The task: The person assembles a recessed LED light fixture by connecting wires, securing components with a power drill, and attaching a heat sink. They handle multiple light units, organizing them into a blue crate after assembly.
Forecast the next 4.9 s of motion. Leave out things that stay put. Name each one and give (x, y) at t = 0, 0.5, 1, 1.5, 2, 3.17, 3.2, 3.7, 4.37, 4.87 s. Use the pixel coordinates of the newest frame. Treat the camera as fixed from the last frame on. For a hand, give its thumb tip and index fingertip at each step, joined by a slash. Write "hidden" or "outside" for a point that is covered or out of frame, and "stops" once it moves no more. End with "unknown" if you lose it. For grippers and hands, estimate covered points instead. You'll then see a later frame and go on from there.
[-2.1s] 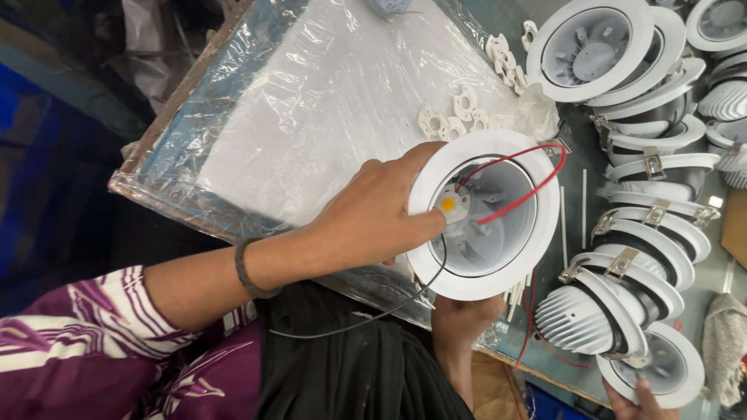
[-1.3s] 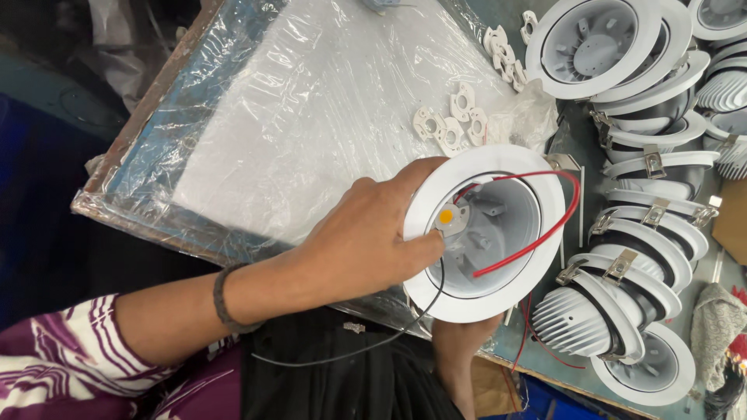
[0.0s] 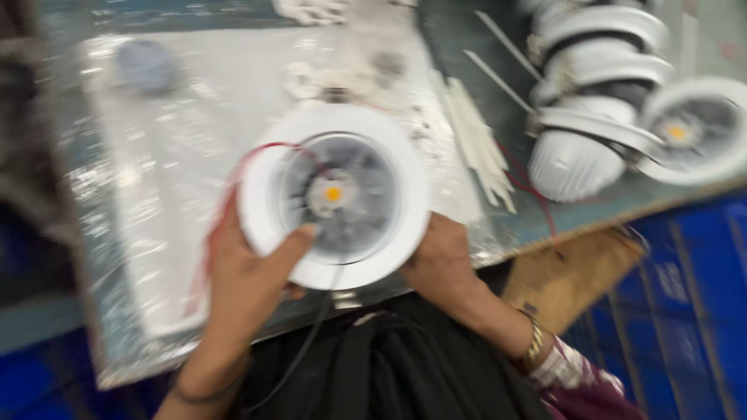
white downlight with loose red and black wires: (334, 196) (382, 182) (372, 177) (343, 169) outside outside outside outside stops
white downlight with sleeved wires: (691, 131) (691, 131) (691, 131) (691, 131) (691, 131) hidden hidden (341, 162) stops
thin white wire sleeve: (449, 285) (454, 271) (450, 284) (452, 243) (298, 49) hidden hidden hidden hidden hidden
left hand: (307, 229)/(276, 177) (338, 217)/(309, 154) (328, 213)/(301, 151) (302, 202)/(276, 147) outside outside outside (217, 154)/(233, 134) (193, 162)/(204, 146) (384, 228)/(374, 207)
right hand: (389, 245)/(393, 226) (429, 212)/(417, 197) (422, 223)/(422, 212) (409, 201)/(413, 144) (389, 213)/(391, 163) unknown

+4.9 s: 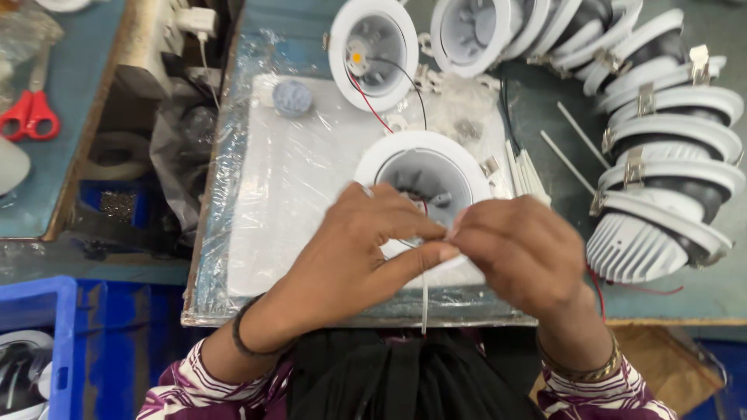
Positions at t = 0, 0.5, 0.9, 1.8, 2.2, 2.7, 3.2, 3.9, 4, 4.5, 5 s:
white downlight with sleeved wires: (421, 192) (421, 192) (421, 192) (428, 205) (429, 207) (434, 221) (428, 222) (427, 219) (429, 220) (435, 229) (444, 233)
green electric screwdriver: hidden hidden (642, 51) (606, 189) (596, 189) (600, 216) (603, 240) (593, 234) (594, 233) (624, 281) (584, 289)
left hand: (441, 256)/(437, 238) (393, 232)/(385, 234) (427, 235)/(414, 228) (436, 242)/(420, 229) (458, 206)/(455, 203) (474, 232)/(477, 227) (442, 238)/(441, 234) (442, 247)/(435, 232) (444, 252)/(443, 233) (440, 259)/(446, 265) (439, 277)/(449, 278)

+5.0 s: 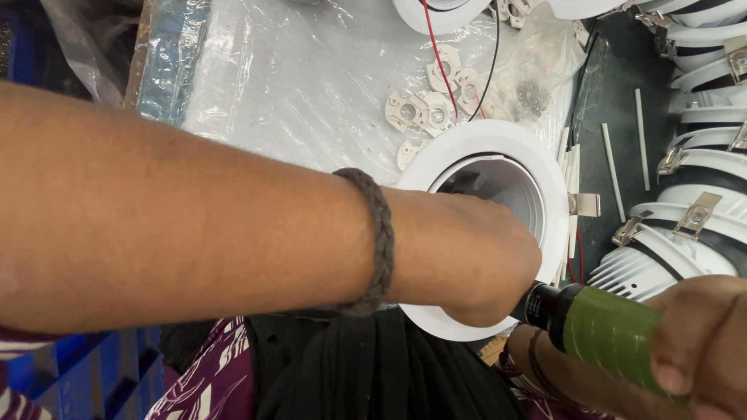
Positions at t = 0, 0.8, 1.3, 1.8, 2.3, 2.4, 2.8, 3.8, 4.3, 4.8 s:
white downlight with sleeved wires: (479, 229) (482, 237) (479, 231) (472, 212) (459, 145) (192, 38) outside outside outside hidden
green electric screwdriver: (613, 335) (596, 339) (585, 320) hidden hidden hidden hidden hidden hidden hidden
tape roll with blue printed core: hidden (377, 226) (377, 226) (377, 226) (430, 233) (414, 202) stops
left hand: (456, 281)/(461, 276) (483, 179)/(534, 171) (479, 173)/(528, 163) (459, 162)/(504, 123) (392, 42)/outside (158, 32)/outside outside outside outside outside
right hand: (679, 395)/(675, 381) outside (687, 408)/(700, 410) (526, 219)/(583, 209) (433, 196)/(485, 145) (439, 188)/(502, 133) (439, 132)/(475, 73) unknown

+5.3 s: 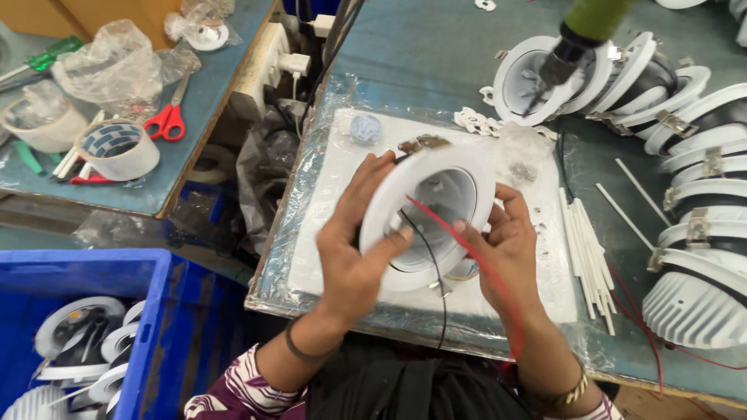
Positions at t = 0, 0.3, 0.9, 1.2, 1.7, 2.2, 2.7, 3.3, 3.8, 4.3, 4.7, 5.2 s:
white downlight with loose red and black wires: (428, 216) (391, 213) (442, 258) (459, 270) (494, 292) (453, 273) (380, 233) (330, 250) stops
thin white wire sleeve: hidden hidden hidden hidden hidden hidden (498, 275) (480, 293) (482, 349) (463, 326) (441, 307) (444, 302)
left hand: (396, 236)/(386, 173) (351, 212)/(332, 152) (391, 257)/(370, 201) (410, 268)/(397, 213) (440, 286)/(438, 234) (385, 266)/(362, 203) (346, 238)/(329, 196) (353, 304)/(348, 231) (462, 356)/(469, 340) (445, 324)/(447, 322) (426, 303)/(427, 307) (426, 302)/(427, 301)
right hand: (456, 224)/(478, 186) (478, 248)/(473, 217) (488, 285)/(498, 268) (485, 295)/(501, 273) (496, 301)/(507, 279) (530, 311)/(534, 294) (502, 284)/(495, 274) (481, 296)/(478, 286) (482, 349)/(484, 340) (460, 328)/(463, 317) (440, 305)/(446, 300) (444, 301)/(444, 295)

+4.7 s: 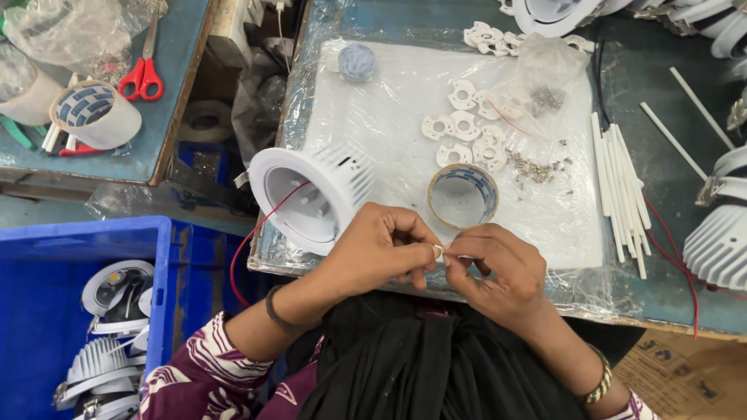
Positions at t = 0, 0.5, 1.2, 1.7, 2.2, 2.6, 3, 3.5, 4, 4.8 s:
white downlight with loose red and black wires: (309, 196) (309, 196) (309, 196) (309, 196) (309, 196) (309, 196) (309, 196) (309, 196) (309, 196) (361, 173)
thin white wire sleeve: (449, 254) (453, 248) (445, 248) (448, 248) (457, 257) (444, 259) (428, 252) (408, 177) (405, 179) hidden
left hand: (433, 251)/(435, 254) (432, 250)/(434, 249) (432, 246)/(435, 251) (439, 248)/(442, 251) (430, 261)/(433, 259) (424, 264)/(425, 265) (396, 260)/(398, 260) (337, 240)/(330, 226) (273, 222)/(237, 202) (341, 158)/(319, 115)
right hand: (450, 252)/(455, 247) (454, 247)/(453, 241) (450, 245)/(449, 240) (452, 242)/(455, 240) (451, 263)/(449, 244) (444, 264)/(444, 250) (416, 259)/(415, 248) (393, 189)/(391, 184) (391, 189)/(388, 184) (455, 165)/(443, 153)

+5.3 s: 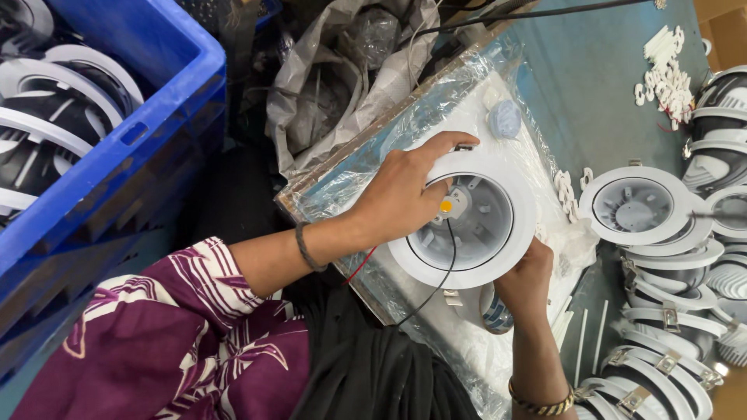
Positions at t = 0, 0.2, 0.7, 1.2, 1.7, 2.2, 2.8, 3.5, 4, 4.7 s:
white downlight with loose red and black wires: (460, 218) (459, 216) (457, 218) (452, 211) (452, 211) (453, 211) (454, 213) (455, 218) (453, 215) (446, 210)
left hand: (446, 183)/(473, 140) (444, 180)/(471, 136) (438, 181)/(466, 138) (432, 173)/(451, 128) (429, 173)/(447, 128) (423, 169)/(441, 125) (421, 172)/(439, 127) (424, 177)/(444, 133) (435, 186)/(452, 138) (427, 186)/(437, 136)
right hand: (490, 248)/(494, 233) (490, 248)/(490, 234) (486, 244)/(487, 229) (491, 251)/(496, 234) (498, 247)/(496, 230) (503, 245)/(497, 233) (502, 254)/(508, 242) (502, 250)/(496, 238) (498, 253)/(503, 236) (475, 245)/(485, 223)

